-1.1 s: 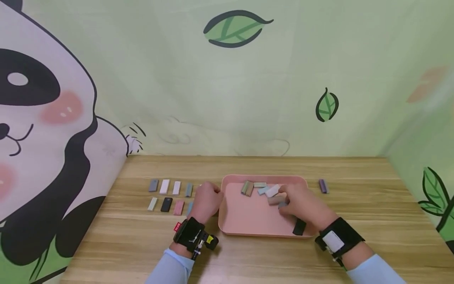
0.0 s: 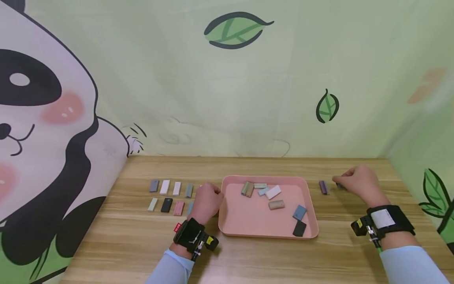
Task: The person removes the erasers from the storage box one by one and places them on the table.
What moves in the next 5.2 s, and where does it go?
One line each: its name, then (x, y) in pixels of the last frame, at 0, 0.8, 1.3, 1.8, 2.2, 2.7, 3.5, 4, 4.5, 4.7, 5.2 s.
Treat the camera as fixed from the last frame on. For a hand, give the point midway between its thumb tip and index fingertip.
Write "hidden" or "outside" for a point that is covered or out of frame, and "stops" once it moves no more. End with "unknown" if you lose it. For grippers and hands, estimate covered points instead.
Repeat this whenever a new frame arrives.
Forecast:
tan eraser: (277, 204) (277, 204) (277, 204) (277, 204) (277, 204) (275, 205) (273, 207) (275, 208) (305, 179) (324, 172) (348, 181)
right hand: (325, 178) (323, 180) (322, 181) (323, 178) (298, 168) (265, 201) (264, 202) (266, 202) (293, 175) (311, 169) (338, 179)

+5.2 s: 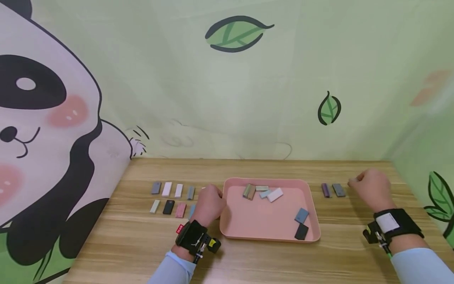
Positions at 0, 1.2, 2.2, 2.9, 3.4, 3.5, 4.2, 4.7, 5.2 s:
white eraser: (275, 194) (275, 194) (275, 194) (272, 197) (274, 200) (274, 200) (275, 210) (296, 183) (339, 166)
right hand: (340, 181) (338, 182) (271, 189) (266, 196) (266, 197) (267, 198) (270, 207) (286, 181) (326, 167)

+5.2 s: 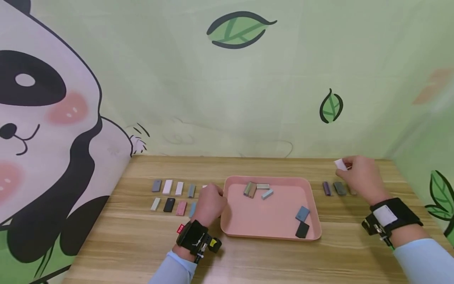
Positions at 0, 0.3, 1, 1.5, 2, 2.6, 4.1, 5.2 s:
white eraser: (340, 165) (358, 169) (365, 181) (365, 183) (364, 183) hidden (366, 187) (366, 187)
light blue eraser: (267, 194) (267, 194) (267, 194) (267, 194) (267, 194) (267, 194) (263, 197) (309, 175)
right hand: (327, 165) (342, 170) (352, 180) (352, 184) (349, 179) (311, 160) (257, 194) (298, 175)

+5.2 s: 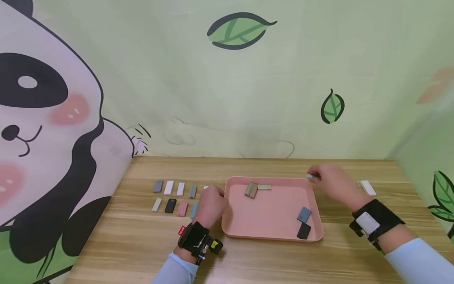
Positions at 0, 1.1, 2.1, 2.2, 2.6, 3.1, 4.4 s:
light blue eraser: (310, 176) (378, 188) (380, 187) stops
dark blue eraser: (304, 215) (304, 215) (304, 215) (304, 215) (304, 215) (304, 215) (294, 212)
right hand: (299, 175) (363, 180) (367, 180) (364, 176) (319, 171) (291, 205) (283, 209)

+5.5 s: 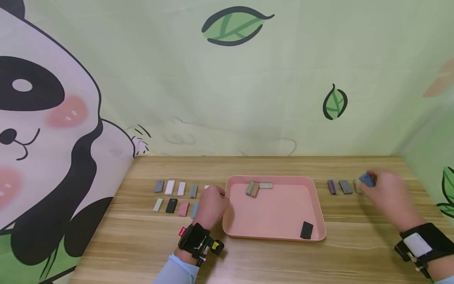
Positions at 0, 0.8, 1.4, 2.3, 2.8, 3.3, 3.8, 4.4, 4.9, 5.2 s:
dark blue eraser: (367, 180) (396, 194) (395, 196) (397, 201) stops
black eraser: (306, 230) (306, 230) (306, 230) (306, 230) (306, 230) (302, 231) (302, 228) (300, 225) (307, 204) (332, 189)
right hand: (351, 176) (381, 194) (380, 198) (303, 192) (290, 215) (287, 221) (291, 224) (291, 222) (295, 202) (319, 187)

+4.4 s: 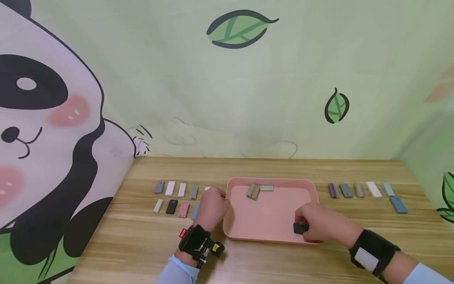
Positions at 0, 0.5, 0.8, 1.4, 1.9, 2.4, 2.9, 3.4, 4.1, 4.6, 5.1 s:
black eraser: (301, 228) (308, 206) (333, 192) (374, 200) (380, 203) (380, 203) (380, 207) stops
pale green eraser: (267, 188) (267, 188) (267, 188) (267, 188) (267, 188) (267, 188) (267, 188) (265, 188) (262, 189) (268, 196) (273, 201)
right hand: (292, 225) (296, 204) (320, 190) (358, 200) (366, 202) (363, 202) (297, 179) (258, 186) (256, 185) (260, 191) (268, 198)

